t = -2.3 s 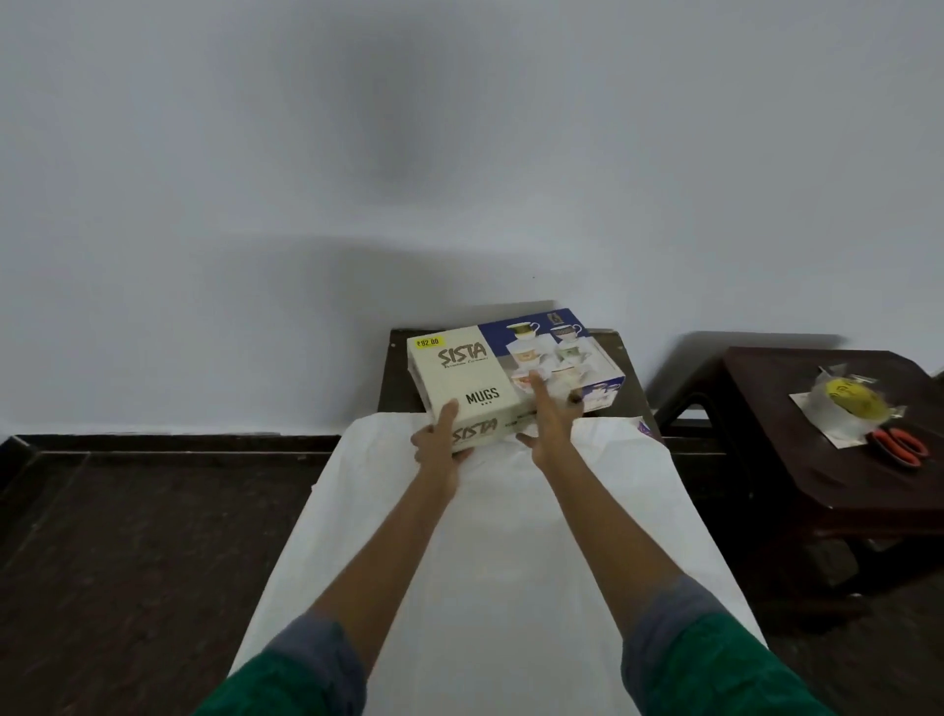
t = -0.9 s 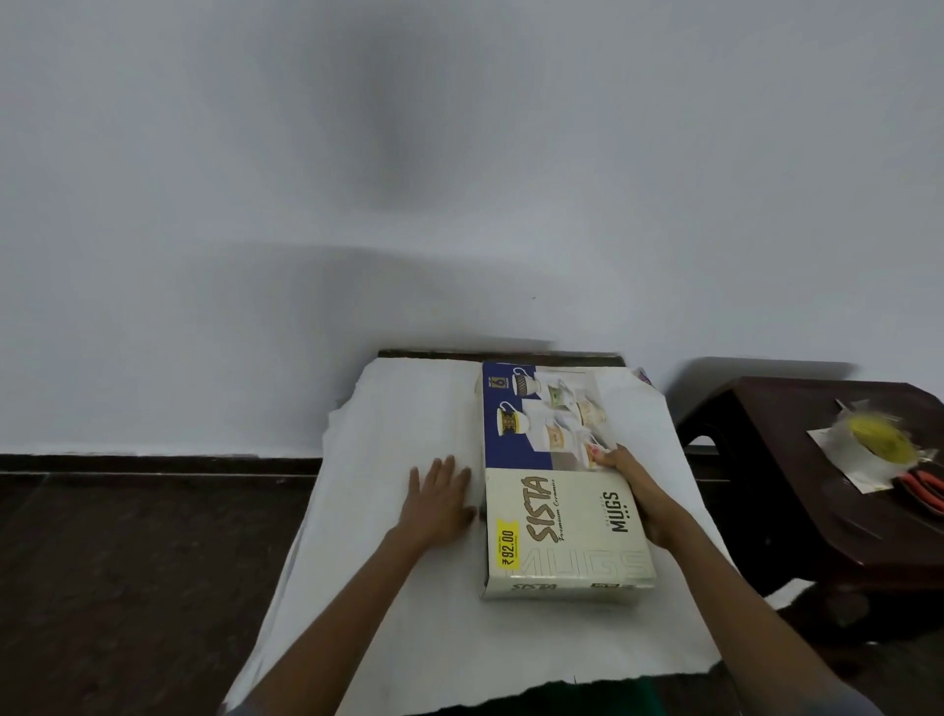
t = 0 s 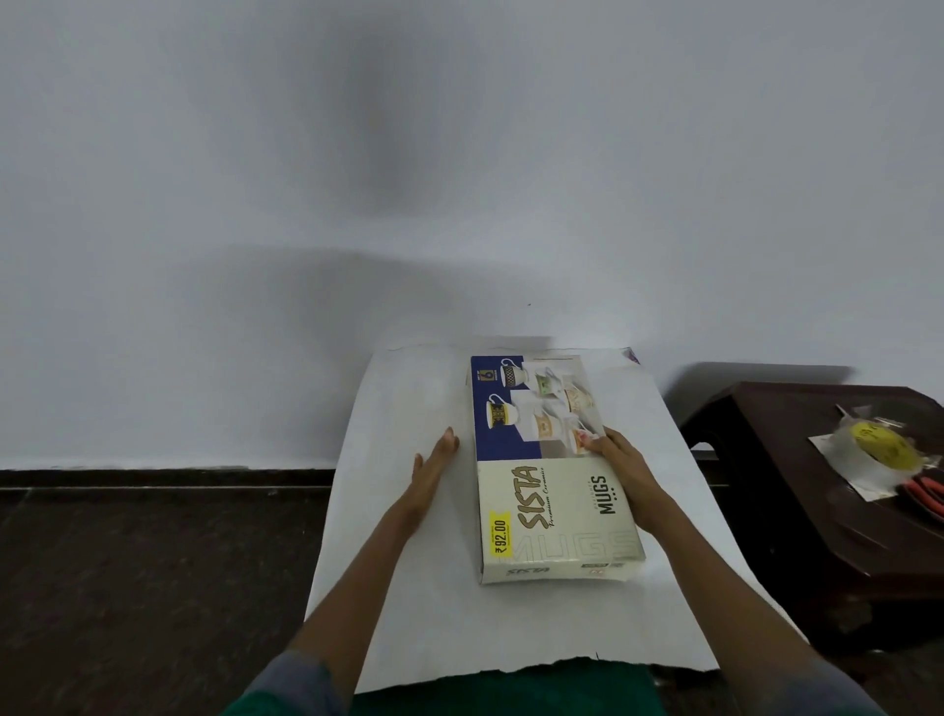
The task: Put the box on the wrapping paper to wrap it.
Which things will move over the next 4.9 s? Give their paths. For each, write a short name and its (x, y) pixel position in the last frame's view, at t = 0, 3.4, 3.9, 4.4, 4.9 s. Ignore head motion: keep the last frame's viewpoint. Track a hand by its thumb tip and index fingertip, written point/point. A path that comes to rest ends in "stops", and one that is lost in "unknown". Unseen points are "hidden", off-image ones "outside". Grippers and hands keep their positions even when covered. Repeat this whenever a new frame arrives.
colourful patterned wrapping paper with white back: (460, 517) (573, 497) (575, 509) (561, 518) (574, 515)
left hand: (453, 441)/(447, 429) (572, 484)/(557, 447) (593, 465)/(580, 436) (598, 470)/(589, 423) (604, 474)/(590, 425)

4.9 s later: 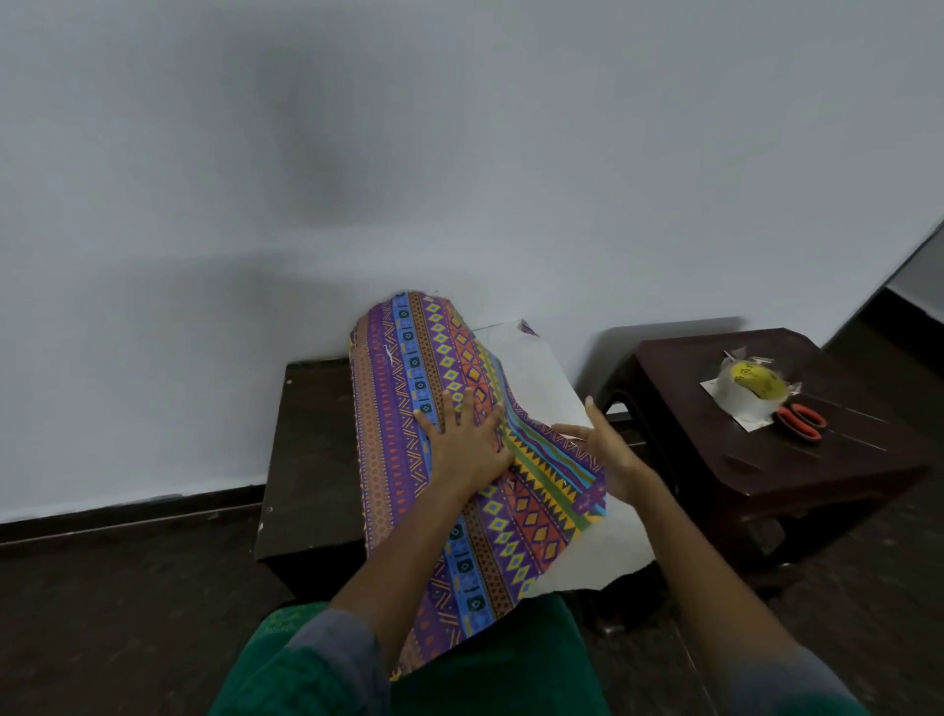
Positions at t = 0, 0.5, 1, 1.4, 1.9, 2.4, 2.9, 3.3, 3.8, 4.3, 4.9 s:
colourful patterned wrapping paper with white back: (487, 484) (463, 491) (449, 496) (437, 502) (429, 502) (432, 500) (442, 503) (440, 508) (439, 505) (432, 499) (419, 491)
left hand: (511, 442)/(497, 397) (480, 452)/(467, 406) (468, 452)/(468, 417) (469, 451)/(465, 408) (462, 461)/(457, 431) (465, 454)/(454, 398) (458, 459)/(454, 403) (462, 450)/(448, 398) (463, 470)/(446, 395) stops
right hand: (575, 404)/(547, 436) (511, 512)/(520, 506) (493, 465)/(493, 511) (475, 394)/(479, 413) (471, 377)/(466, 366) (449, 386)/(430, 391) (483, 437)/(492, 416) (456, 453)/(434, 460) (458, 447)/(440, 454) (443, 387)/(429, 397) (439, 359)/(424, 368)

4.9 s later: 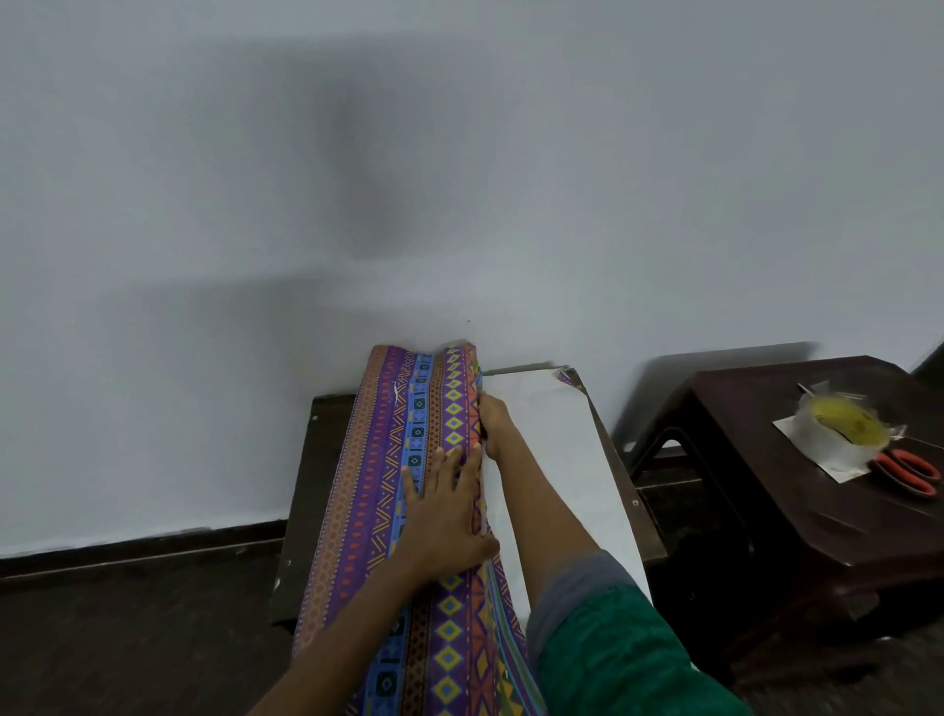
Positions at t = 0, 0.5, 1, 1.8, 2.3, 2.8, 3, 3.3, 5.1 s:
colourful patterned wrapping paper with white back: (450, 546) (459, 576) (450, 559) (451, 537) (453, 538) (456, 539) (458, 541) (461, 550) (460, 541)
left hand: (498, 534)/(473, 437) (499, 536)/(477, 444) (408, 460)/(381, 426) (394, 493)/(404, 504) (395, 495)/(405, 511) (398, 500)/(356, 506) (399, 494)/(359, 505) (407, 498)/(339, 478) (495, 529)/(489, 449)
right hand: (472, 394)/(456, 404) (495, 474)/(471, 473) (474, 479)/(452, 509) (473, 493)/(464, 500) (483, 525)/(477, 550) (478, 550)/(493, 574) (483, 573)/(482, 602) (483, 580)/(485, 621) (513, 454)/(516, 436)

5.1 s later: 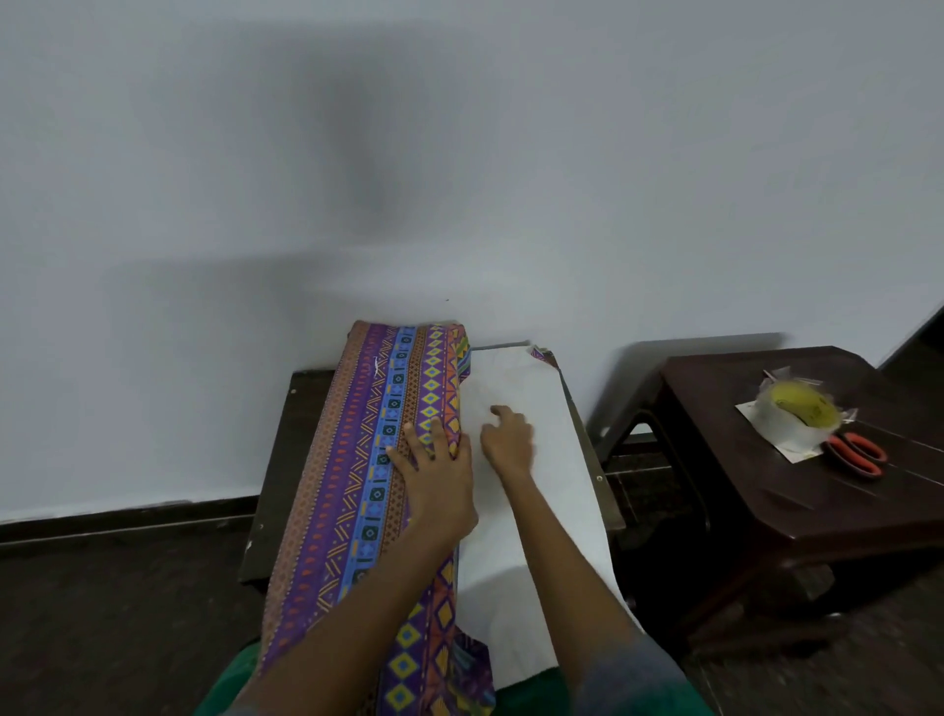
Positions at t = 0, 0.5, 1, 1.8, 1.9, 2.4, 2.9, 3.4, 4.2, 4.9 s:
colourful patterned wrapping paper with white back: (428, 509) (425, 505) (416, 504) (425, 504) (427, 503) (445, 495) (428, 507) (412, 508) (390, 510) (390, 498)
left hand: (461, 499)/(458, 423) (456, 528)/(471, 464) (430, 510)/(453, 457) (472, 485)/(467, 449) (474, 478)/(469, 458) (472, 444)/(469, 407) (460, 451)/(442, 392) (463, 429)/(439, 391) (402, 387)/(398, 406) (409, 354)/(401, 373)
right hand: (483, 429)/(488, 413) (548, 482)/(609, 465) (553, 489)/(599, 490) (551, 442)/(574, 449) (547, 438)/(569, 445) (552, 426)/(574, 437) (516, 407)/(534, 423) (447, 404)/(474, 415) (363, 468)/(396, 495) (392, 435)/(425, 394)

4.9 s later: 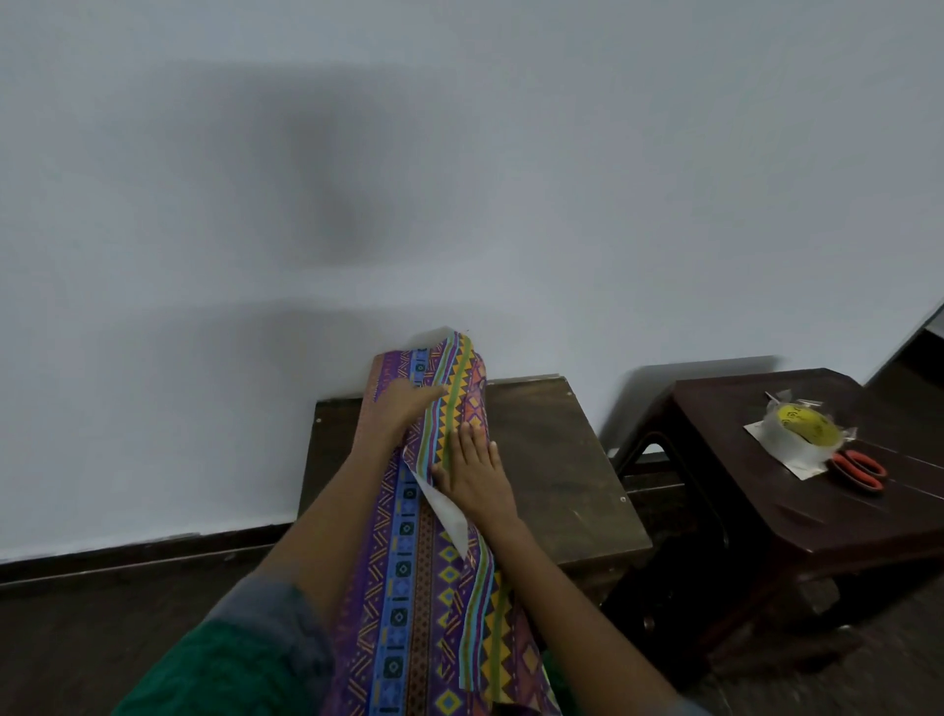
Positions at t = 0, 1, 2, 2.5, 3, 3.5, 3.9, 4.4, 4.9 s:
left hand: (443, 383)/(433, 401) (414, 462)/(405, 435) (401, 458)/(381, 424) (401, 460)/(393, 439) (400, 455)/(396, 439) (398, 457)/(397, 458) (400, 456)/(399, 460) (398, 456)/(396, 458) (401, 456)/(394, 454)
right hand: (442, 462)/(456, 421) (447, 473)/(449, 453) (542, 679)/(550, 688) outside/(554, 709) (547, 715)/outside (519, 712)/outside outside outside outside/(496, 709)

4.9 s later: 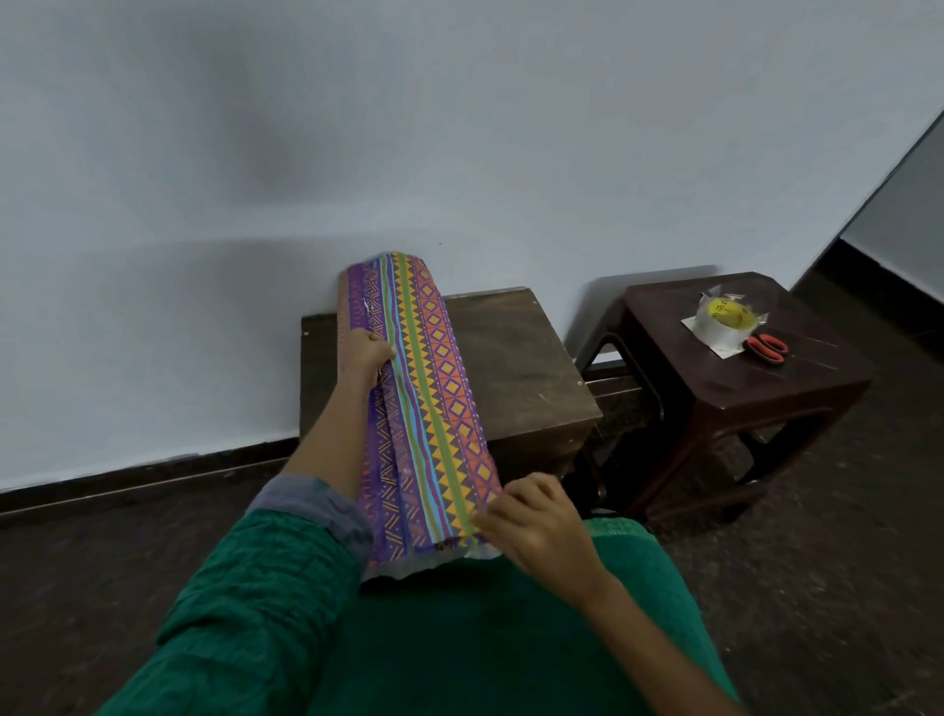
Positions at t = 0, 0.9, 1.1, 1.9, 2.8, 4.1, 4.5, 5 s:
colourful patterned wrapping paper with white back: (415, 406) (414, 413) (414, 413) (452, 389) (475, 366) stops
left hand: (390, 351)/(384, 346) (383, 356)/(328, 339) (364, 366)/(353, 387) (430, 390)/(381, 404) (489, 356)/(463, 332) (467, 333)/(452, 320) (458, 349)/(453, 348) (426, 347)/(419, 335)
right hand: (474, 524)/(481, 512) (404, 413)/(405, 385) (405, 405)/(403, 387) (443, 350)/(440, 347) (470, 320)/(466, 326) (471, 308)/(478, 317) (477, 340)/(477, 348) (475, 339)/(474, 351)

